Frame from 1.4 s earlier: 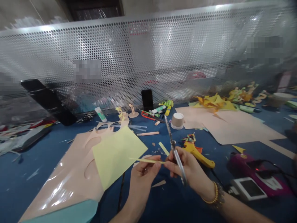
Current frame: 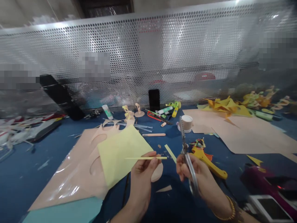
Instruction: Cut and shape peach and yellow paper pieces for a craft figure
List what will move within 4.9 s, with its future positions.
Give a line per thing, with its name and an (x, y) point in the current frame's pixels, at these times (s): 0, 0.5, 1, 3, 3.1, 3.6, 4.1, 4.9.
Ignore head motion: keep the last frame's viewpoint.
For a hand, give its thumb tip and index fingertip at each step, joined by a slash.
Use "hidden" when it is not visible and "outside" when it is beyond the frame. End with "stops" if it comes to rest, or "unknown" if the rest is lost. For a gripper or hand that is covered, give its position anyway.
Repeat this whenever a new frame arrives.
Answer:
metal scissors: (187, 156) (176, 164) (175, 172) hidden (173, 165) (167, 146) (165, 148) (165, 148)
thin rolled yellow paper stick: (147, 158) (141, 159) (136, 160) (136, 164) (130, 161) (123, 150) (160, 164) (167, 155)
left hand: (156, 157)/(153, 154) (151, 156)/(146, 157) (147, 158)/(141, 159) (149, 157)/(145, 161) (144, 153)/(140, 157) (130, 144)/(127, 147) (174, 181)/(173, 184) (168, 180)/(170, 171)
right hand: (178, 165)/(178, 164) (181, 182)/(173, 180) (175, 199)/(166, 194) unknown

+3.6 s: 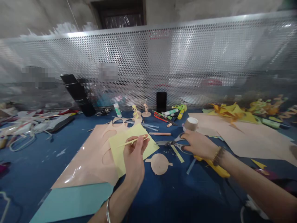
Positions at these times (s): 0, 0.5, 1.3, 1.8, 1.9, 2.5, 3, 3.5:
yellow paper sheet: (124, 146) (124, 146) (124, 146) (131, 138) (132, 135) stops
thin rolled yellow paper stick: (136, 141) (168, 156) (174, 150) (162, 125) (162, 126) (174, 149) (174, 153) (173, 150)
peach paper disc: (159, 164) (159, 164) (159, 164) (159, 164) (159, 164) (162, 166) (162, 168) (164, 171)
left hand: (143, 136)/(139, 139) (180, 171)/(179, 174) (174, 172)/(176, 165) (140, 152)/(141, 152) (139, 149)/(141, 152) (156, 167)/(154, 155) (158, 167)/(157, 152) (158, 168)/(160, 159)
right hand: (184, 146)/(182, 143) (167, 156)/(166, 155) (169, 142)/(170, 145) (163, 127)/(165, 127) (163, 129)/(165, 129) (174, 159)/(174, 159) (173, 160)/(175, 158) (169, 153)/(170, 157)

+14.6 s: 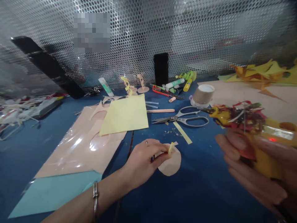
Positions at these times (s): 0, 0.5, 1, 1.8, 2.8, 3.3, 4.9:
yellow paper sheet: (126, 115) (126, 115) (124, 114) (91, 98) (81, 93) (97, 111) (97, 111)
peach paper disc: (170, 162) (170, 162) (170, 162) (170, 162) (170, 162) (167, 159) (137, 124)
yellow hot glue gun: (255, 130) (231, 129) (229, 139) (238, 145) stops
peach paper square with round hole: (101, 140) (101, 140) (101, 140) (101, 140) (117, 113) (168, 63) (176, 153)
left hand: (169, 155)/(170, 155) (169, 159)/(174, 150) (134, 134)/(135, 120) (35, 105)/(37, 102) (33, 111)/(35, 102) (153, 152)/(156, 142) (133, 170)/(157, 165)
right hand: (248, 131)/(248, 152) (234, 141)/(232, 128) (231, 137)/(225, 128) (134, 121)/(136, 120) (132, 107)/(134, 106) (212, 39)/(206, 49) (237, 214)/(208, 201)

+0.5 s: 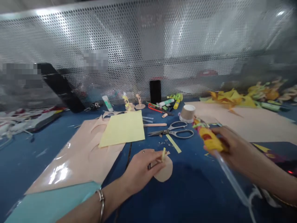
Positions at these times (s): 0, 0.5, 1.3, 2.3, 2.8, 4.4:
yellow paper sheet: (124, 128) (124, 127) (96, 113) (89, 109) (99, 125) (99, 125)
peach paper disc: (163, 169) (163, 169) (163, 169) (163, 169) (162, 167) (135, 138)
yellow hot glue gun: (210, 139) (210, 148) (217, 153) stops
peach paper square with round hole: (98, 152) (98, 152) (98, 152) (119, 126) (160, 94) (169, 158)
left hand: (163, 165)/(167, 157) (134, 144)/(135, 132) (55, 119)/(55, 116) (56, 123)/(59, 117) (150, 157)/(152, 149) (135, 171)/(153, 166)
right hand: (209, 147)/(207, 138) (209, 145)/(205, 138) (134, 133)/(135, 133) (133, 121)/(134, 121) (184, 84)/(182, 87) (211, 198)/(192, 192)

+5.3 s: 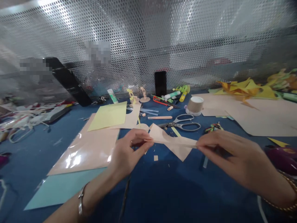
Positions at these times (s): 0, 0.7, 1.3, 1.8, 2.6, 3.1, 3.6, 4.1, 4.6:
peach paper square with round hole: (173, 142) (161, 134) (162, 112) (168, 122) (163, 154) (163, 151) stops
left hand: (151, 142)/(150, 136) (136, 105)/(132, 108) (136, 112)/(142, 111) (146, 111)/(155, 106) (149, 175)/(140, 180) (161, 179)/(160, 175) (152, 168)/(148, 175) (149, 166)/(145, 174) (148, 165)/(142, 174)
right hand: (202, 147)/(200, 150) (193, 104)/(191, 105) (211, 90)/(210, 89) (185, 106)/(188, 74) (189, 175)/(177, 169) (186, 170)/(187, 176) (186, 163)/(193, 172) (188, 164)/(196, 173) (189, 165)/(196, 171)

